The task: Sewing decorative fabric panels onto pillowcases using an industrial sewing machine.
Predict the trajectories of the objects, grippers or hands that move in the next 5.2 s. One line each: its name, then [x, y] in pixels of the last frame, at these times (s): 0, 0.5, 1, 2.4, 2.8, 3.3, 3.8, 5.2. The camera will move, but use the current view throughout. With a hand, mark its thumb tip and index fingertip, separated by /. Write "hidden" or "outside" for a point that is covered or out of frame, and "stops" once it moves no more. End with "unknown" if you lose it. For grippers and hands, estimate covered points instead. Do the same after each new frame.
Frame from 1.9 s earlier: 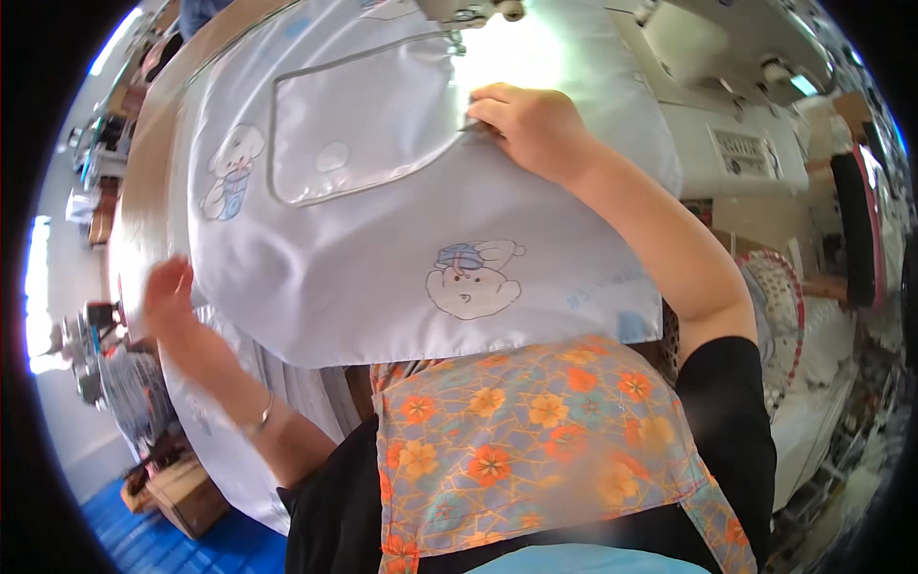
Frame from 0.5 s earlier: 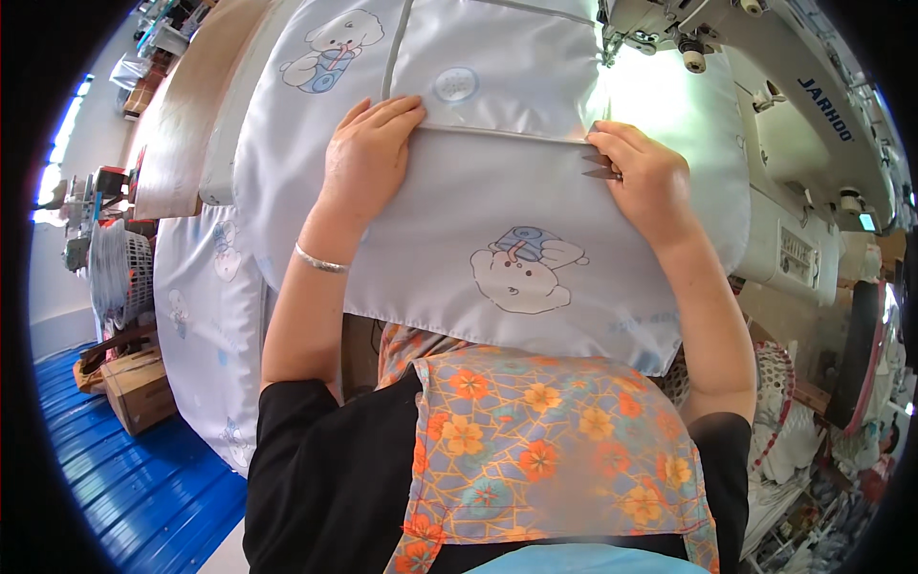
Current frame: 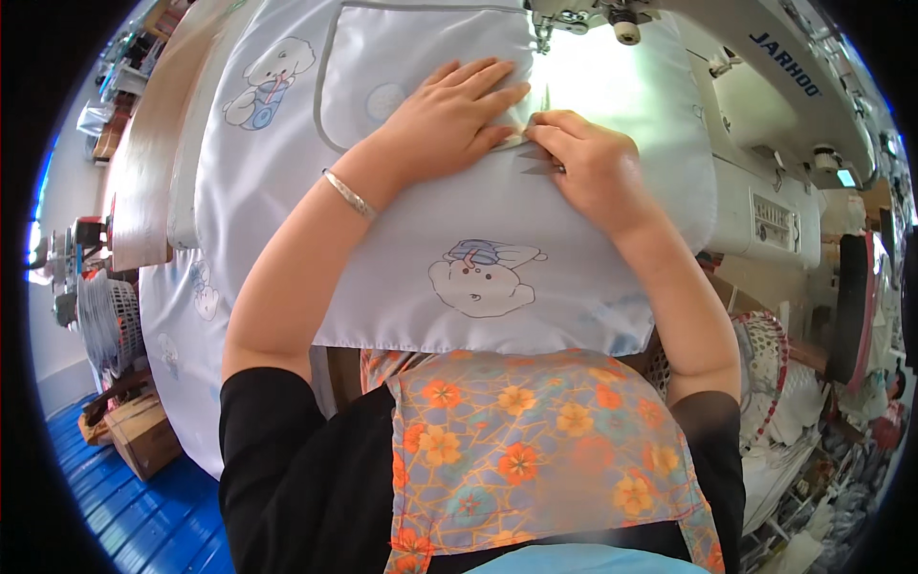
white puppy-print fabric panel: [452, 165] [463, 165] [461, 171] [484, 161] [483, 144] [473, 144] [473, 154] [491, 150]
gray-trimmed white pocket patch: [423, 79] [433, 78] [424, 78] [416, 54] [405, 50] [408, 65] [418, 82] [444, 69]
metal thread snips: [545, 164] [550, 164] [664, 322] [713, 283] [716, 268] [670, 306] [745, 283] [627, 342]
left hand: [503, 118]/[523, 86] [529, 119]/[549, 98] [528, 127]/[544, 108] [523, 71]/[533, 64] [520, 71]/[528, 60] [524, 76]/[531, 62] [533, 82]/[533, 67] [537, 118]/[544, 96]
right hand: [556, 154]/[536, 128] [566, 164]/[540, 136] [650, 310]/[657, 303] [692, 256]/[717, 243] [693, 246]/[722, 226] [659, 276]/[685, 254] [720, 267]/[724, 248] [633, 318]/[638, 309]

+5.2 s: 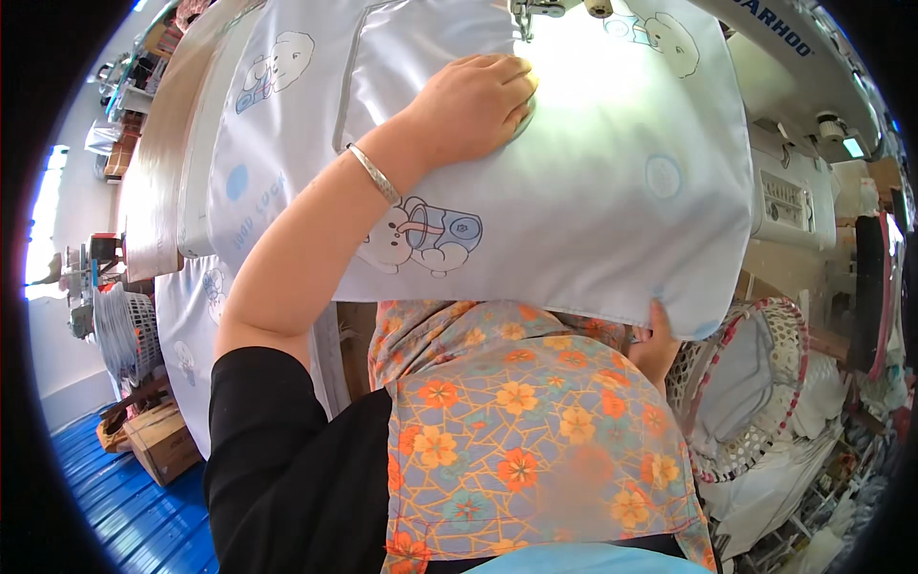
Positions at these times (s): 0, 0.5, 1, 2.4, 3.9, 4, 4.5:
white puppy-print fabric panel: [488, 143] [488, 120] [483, 107] [460, 128] [444, 137] [445, 139] [447, 130]
gray-trimmed white pocket patch: [430, 65] [428, 39] [425, 31] [403, 52] [419, 71] [419, 72] [422, 54]
metal thread snips: [641, 336] [663, 315] [704, 280] [638, 289] [549, 140] [546, 139] [550, 128]
left hand: [528, 105]/[534, 84] [513, 85]/[528, 77] [506, 67]/[522, 59] [509, 65]/[517, 55] [306, 155]/[319, 131] [305, 152]/[320, 129] [307, 135]/[324, 110]
right hand: [646, 310]/[651, 301] [677, 280]/[694, 267] [682, 253]/[716, 239] [594, 282]/[592, 269] [562, 127]/[541, 116] [562, 129]/[541, 116] [558, 116]/[542, 102]

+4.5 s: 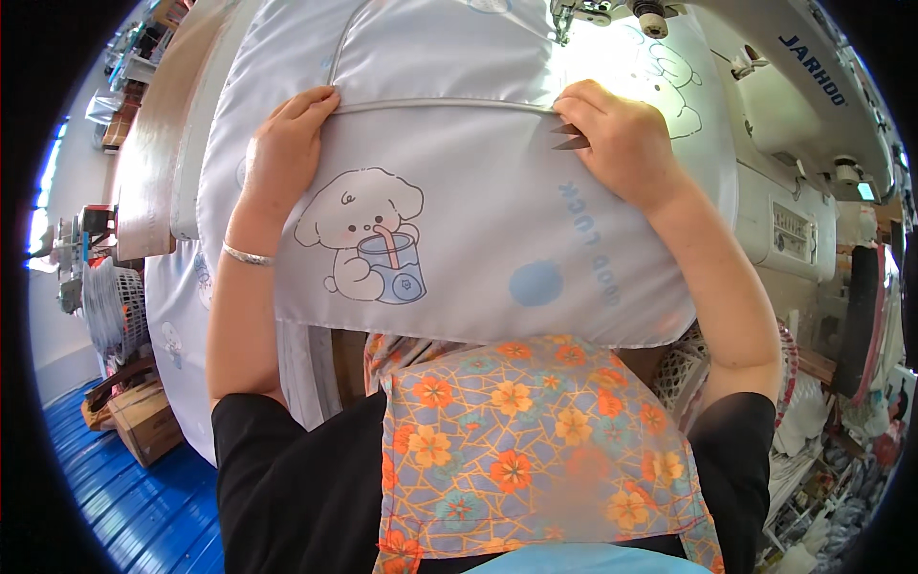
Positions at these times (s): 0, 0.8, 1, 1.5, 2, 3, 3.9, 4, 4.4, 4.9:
white puppy-print fabric panel: [466, 129] [467, 100] [471, 92] [441, 82] [405, 84] [422, 58] hidden hidden hidden hidden
gray-trimmed white pocket patch: [448, 46] [454, 21] [455, 16] [433, 4] outside outside hidden hidden hidden hidden
metal thread snips: [574, 138] [589, 83] [600, 79] [598, 85] [383, 40] [736, 166] [723, 90] [714, 88] hidden hidden
white puppy-print fabric panel: [178, 330] [178, 330] [178, 330] [178, 330] [178, 330] [178, 330] [178, 330] [178, 330] [199, 379] [198, 370]
left hand: [314, 120]/[335, 95] [326, 74]/[349, 55] [329, 61]/[352, 44] [315, 71]/[320, 52] [336, 54]/[335, 53] [483, 188]/[502, 153] [375, 251]/[377, 224] [297, 269]/[279, 252] [253, 309]/[235, 299] [193, 332]/[186, 332]
right hand: [583, 127]/[569, 110] [591, 85]/[572, 63] [603, 82]/[582, 60] [586, 87]/[577, 51] [366, 54]/[379, 35] [713, 155]/[726, 134] [706, 79]/[701, 73] [704, 76]/[698, 68] [716, 76]/[710, 68] [700, 71]/[691, 63]

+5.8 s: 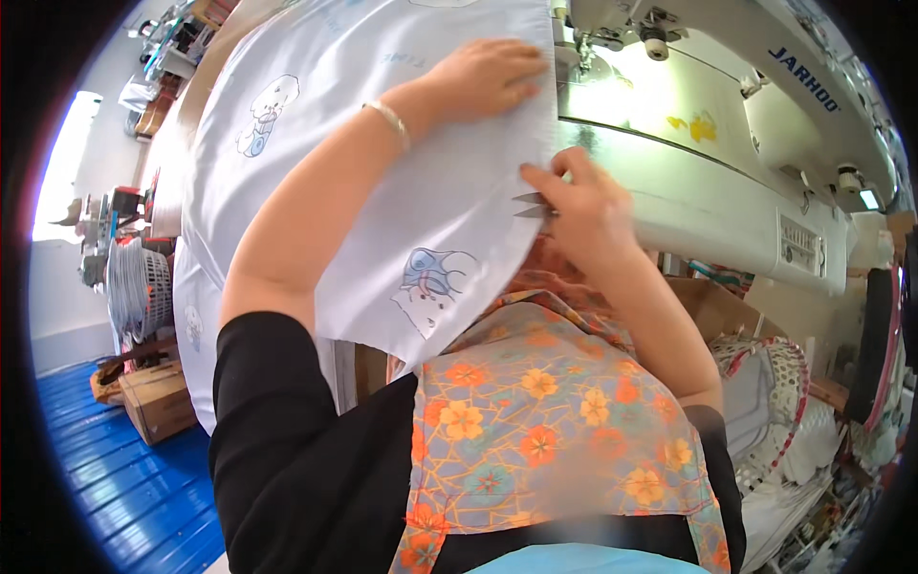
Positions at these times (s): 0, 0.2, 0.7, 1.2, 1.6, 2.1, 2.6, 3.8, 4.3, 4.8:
white puppy-print fabric panel: [373, 179] [392, 164] [486, 165] [466, 161] [468, 159] [471, 160] [497, 178] [485, 154] [540, 192] [490, 188]
gray-trimmed white pocket patch: hidden hidden hidden hidden hidden hidden hidden [741, 407] [729, 389] [825, 267]
left hand: [528, 82]/[541, 54] [554, 89]/[563, 57] [278, 102]/[265, 98] [259, 160]/[241, 148] [257, 172]/[241, 157] [259, 174]/[242, 159] [253, 167]/[242, 153] [293, 118]/[281, 82] [543, 224]/[579, 168] [567, 291]/[605, 251]
right hand: [546, 204]/[516, 175] [587, 183]/[562, 156] [703, 272]/[700, 249] [718, 272]/[721, 254] [723, 274]/[723, 258] [725, 274]/[726, 259] [723, 263]/[726, 250] [684, 360]/[685, 339] [701, 362]/[703, 367] [772, 308]/[778, 291]

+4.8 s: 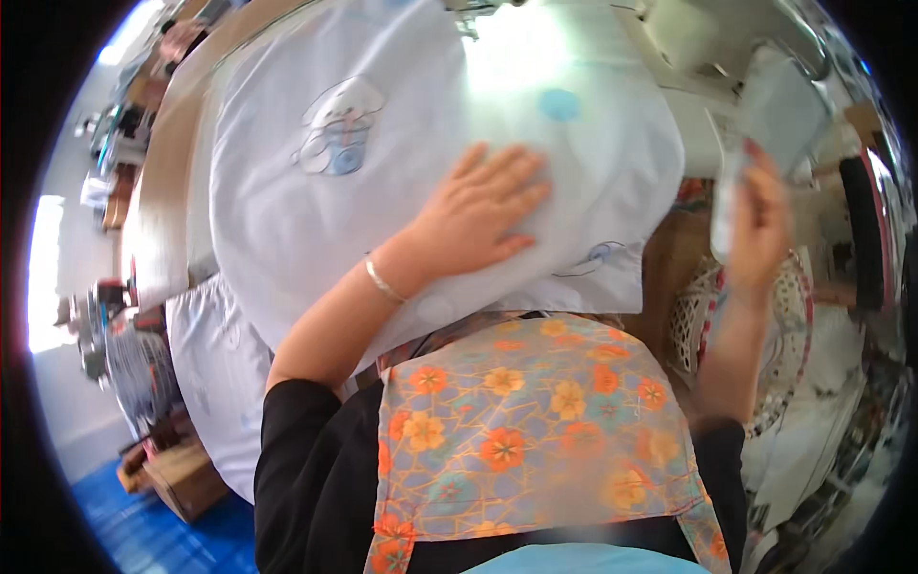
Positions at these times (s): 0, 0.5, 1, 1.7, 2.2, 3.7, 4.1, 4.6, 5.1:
metal thread snips: hidden [450, 252] [559, 113] [522, 90] [497, 29] [511, 109] [513, 98] [520, 129] [515, 133]
white puppy-print fabric panel: [438, 172] [433, 172] [433, 172] [433, 172] [433, 172] [433, 188] [424, 168] [420, 166] [436, 157]
gray-trimmed white pocket patch: [767, 136] [390, 180] [434, 195] [413, 220] [393, 123] [396, 116] [395, 86] [380, 88] [391, 84]
left hand: [525, 237]/[547, 188] [471, 87]/[466, 70] [492, 94]/[498, 89] [463, 123]/[469, 115] [477, 69]/[473, 57] [230, 296]/[227, 293] [270, 198]/[257, 170] [341, 166]/[345, 146] [441, 109]/[433, 78]
right hand: [732, 196]/[731, 176] [453, 246]/[443, 238] [520, 98]/[518, 86] [494, 112]/[499, 114] [490, 42]/[499, 44] [530, 101]/[503, 87] [524, 98]/[501, 85] [523, 123]/[500, 110] [527, 127]/[498, 110]

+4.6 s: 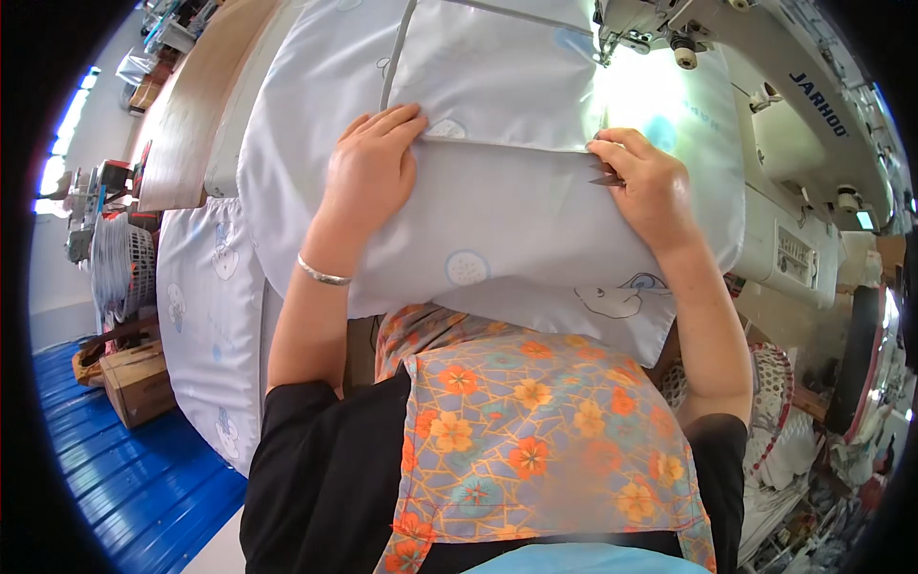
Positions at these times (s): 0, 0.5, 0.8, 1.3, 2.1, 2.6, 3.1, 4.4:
metal thread snips: [608, 174] [602, 177] [597, 179] [736, 315] [664, 365] [657, 348] [739, 293] [762, 314]
white puppy-print fabric panel: [488, 165] [518, 159] [515, 161] [509, 168] [517, 151] [534, 149] [537, 147] [528, 167]
gray-trimmed white pocket patch: [495, 79] [498, 79] [492, 83] [493, 88] [497, 56] [490, 45] [487, 45] [483, 80]
left hand: [410, 141]/[421, 120] [537, 120]/[539, 83] [580, 135]/[594, 109] [581, 146]/[601, 123] [577, 94]/[597, 89] [574, 80]/[588, 79] [577, 81]/[588, 75] [589, 93]/[584, 82]
right hand: [612, 168]/[598, 148] [615, 174]/[596, 147] [607, 176]/[587, 150] [720, 289]/[730, 280] [670, 337]/[673, 337] [677, 315]/[685, 316] [718, 269]/[741, 259] [740, 294]/[741, 289]

